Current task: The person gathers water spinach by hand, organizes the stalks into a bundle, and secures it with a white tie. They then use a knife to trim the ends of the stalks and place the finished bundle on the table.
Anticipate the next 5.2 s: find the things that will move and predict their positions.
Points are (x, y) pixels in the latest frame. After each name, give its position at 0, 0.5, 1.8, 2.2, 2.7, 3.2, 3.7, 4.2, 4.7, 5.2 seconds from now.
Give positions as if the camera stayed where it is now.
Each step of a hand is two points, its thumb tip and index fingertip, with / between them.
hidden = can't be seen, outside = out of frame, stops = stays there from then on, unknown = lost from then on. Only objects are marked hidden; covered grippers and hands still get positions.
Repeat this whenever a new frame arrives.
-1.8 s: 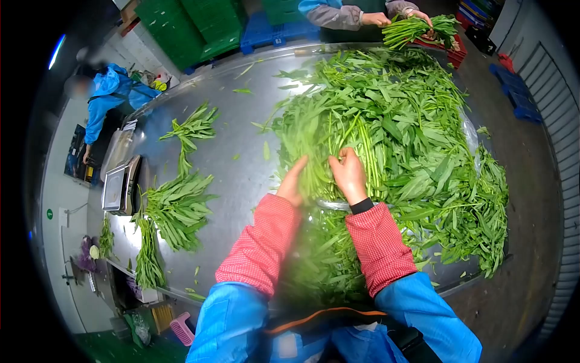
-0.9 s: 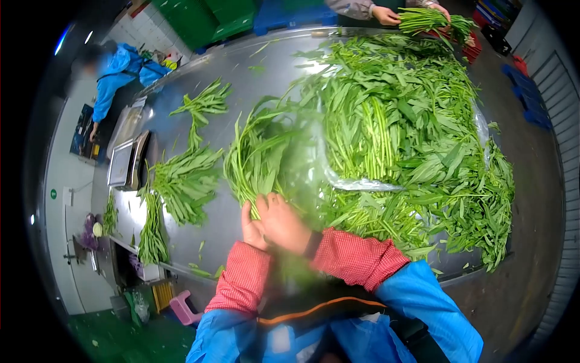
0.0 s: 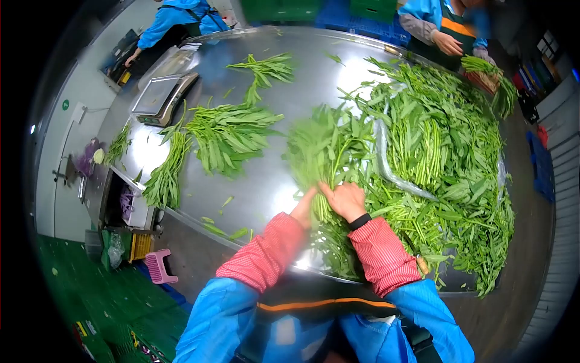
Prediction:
bunch of water spinach: (324, 159) (293, 172) (281, 190) (287, 194) (279, 195) (306, 196) (282, 227) (324, 207) (356, 207) (353, 206)
curved knife with wooden handle: (416, 254) (416, 254) (416, 254) (416, 254) (416, 254) (416, 254) (416, 254) (416, 254) (419, 245) (404, 241)
left hand: (317, 185)/(331, 191) (286, 212)/(296, 209) (281, 224)/(287, 221) (285, 224)/(296, 222) (284, 225)/(294, 223) (292, 230)/(290, 213) (303, 246)/(329, 232) (332, 210)/(335, 189) (375, 221)/(368, 206) (376, 221)/(369, 206)
right hand: (319, 186)/(338, 193) (277, 233)/(294, 203) (288, 235)/(297, 216) (304, 217)/(311, 212) (276, 252)/(298, 213) (322, 222)/(313, 219) (315, 257)/(304, 244) (401, 246)/(410, 239) (421, 261)/(426, 258) (408, 243)/(399, 240)

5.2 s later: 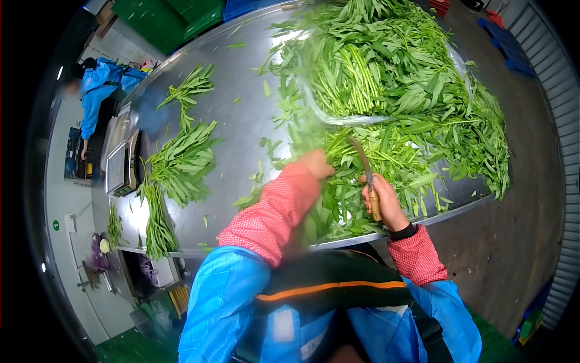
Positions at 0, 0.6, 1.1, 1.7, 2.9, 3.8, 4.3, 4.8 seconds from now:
bunch of water spinach: (304, 168) (304, 167) (306, 170) (251, 184) (286, 169) (263, 165) (263, 182) (253, 196)
curved knife with wooden handle: (369, 178) (352, 166) (370, 195) (388, 169) (399, 181) stops
left hand: (333, 171)/(322, 160) (333, 171)/(322, 162) (333, 171)/(323, 159) (216, 146)/(222, 129) (304, 212)/(269, 169) (237, 200)/(233, 170) (229, 205)/(222, 175) (231, 209)/(240, 184)
right hand: (371, 179)/(362, 180) (354, 168)/(357, 168) (376, 210)/(381, 208) (386, 174)/(393, 159) (290, 175)/(279, 178) (300, 228)/(296, 214) (316, 174)/(311, 166) (277, 173)/(285, 162)

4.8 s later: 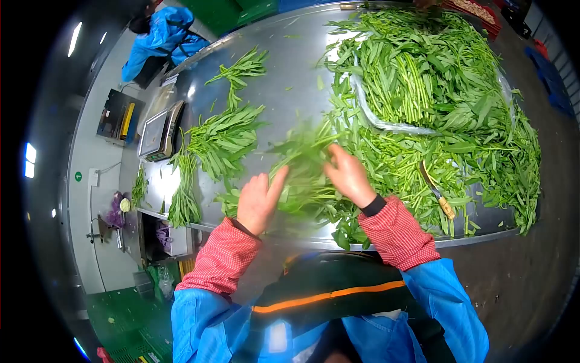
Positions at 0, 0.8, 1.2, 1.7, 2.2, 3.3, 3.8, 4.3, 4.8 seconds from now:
bunch of water spinach: (295, 181) (291, 187) (294, 190) (279, 205) (266, 190) (274, 195) (261, 198) (249, 191) (238, 196)
left hand: (269, 191)/(284, 167) (247, 201)/(260, 178) (251, 207)/(262, 182) (245, 222)/(249, 196) (259, 213)/(259, 188) (258, 229)/(265, 208) (251, 239)/(261, 224) (243, 226)/(257, 220) (233, 230)/(250, 220)
right hand: (322, 164)/(330, 155) (376, 130)/(375, 132) (332, 154)/(332, 144) (352, 138)/(356, 131) (350, 122)/(351, 122) (351, 138)/(345, 128) (316, 143)/(307, 132) (298, 178)/(296, 178) (337, 151)/(330, 156)

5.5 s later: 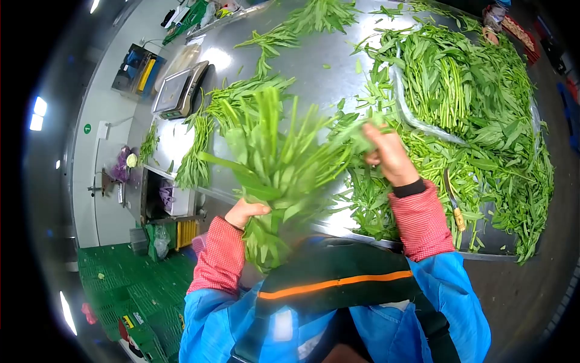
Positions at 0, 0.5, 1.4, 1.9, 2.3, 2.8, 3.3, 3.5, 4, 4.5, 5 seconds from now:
bunch of water spinach: (279, 172) (287, 172) (294, 178) (307, 178) (292, 170) (302, 158) (296, 156) (289, 158) (294, 157) (299, 160) (300, 164)
left hand: (267, 210)/(275, 190) (276, 204)/(279, 173) (284, 212)/(287, 182) (287, 198)/(286, 176) (273, 193)/(269, 172) (276, 178)/(278, 161) (268, 175)/(270, 154) (255, 178)/(260, 153) (257, 176)/(266, 152) (264, 176)/(280, 156) (258, 177)/(265, 161)
right hand: (364, 127)/(362, 132) (357, 138)/(350, 139) (338, 154)/(342, 152) (339, 143)/(334, 150) (395, 120)/(393, 118) (322, 163)/(326, 160) (330, 149)/(330, 147) (395, 125)/(394, 124) (346, 150)/(347, 138) (331, 152)/(338, 144) (338, 153)/(338, 148)

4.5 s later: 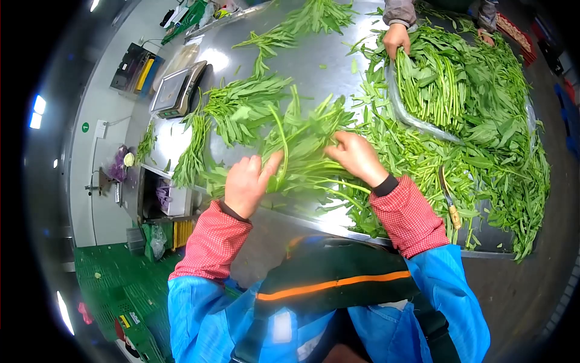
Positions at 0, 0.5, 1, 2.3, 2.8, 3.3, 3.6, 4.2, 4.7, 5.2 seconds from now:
bunch of water spinach: (295, 156) (295, 160) (301, 169) (288, 165) (295, 172) (302, 169) (301, 170) (312, 177) (315, 181) (314, 185)
left hand: (260, 172)/(276, 151) (254, 172)/(261, 156) (261, 179)/(268, 160) (251, 181)/(264, 163) (264, 178)/(284, 162) (261, 183)/(290, 176) (258, 185)/(289, 184) (274, 182)/(305, 184) (275, 185)/(306, 180) (269, 185)/(297, 180)
right hand: (326, 149)/(333, 141) (333, 149)/(333, 146) (329, 142)/(333, 112) (369, 141)/(366, 135) (325, 143)/(330, 151) (359, 115)/(367, 112) (365, 125)/(363, 127) (339, 139)/(335, 138) (368, 125)/(370, 131) (338, 170)/(330, 151)

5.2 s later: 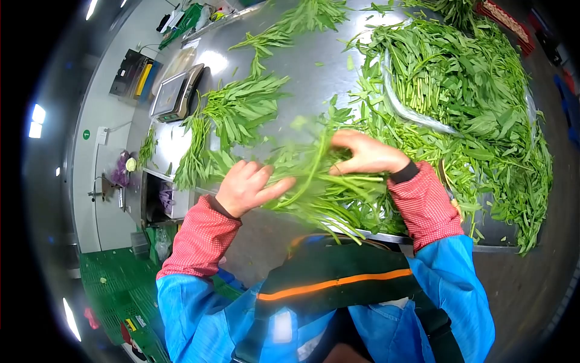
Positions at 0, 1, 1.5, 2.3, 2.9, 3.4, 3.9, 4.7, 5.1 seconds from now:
bunch of water spinach: (310, 181) (274, 172) (284, 183) (270, 180) (266, 175) (270, 175) (272, 177) (283, 177) (278, 181)
left hand: (265, 184)/(292, 178) (258, 189)/(269, 178) (258, 197)/(270, 185) (258, 219)/(266, 208) (255, 206)/(275, 195) (266, 200)/(281, 185) (263, 204)/(290, 191) (278, 204)/(294, 202) (271, 207)/(288, 203)
right hand: (334, 166)/(326, 147) (368, 130)/(366, 129) (353, 124)/(352, 129) (364, 126)/(361, 128) (390, 114)/(386, 118) (365, 126)/(367, 134) (327, 149)/(328, 149) (334, 151)/(335, 142) (363, 133)/(360, 128)

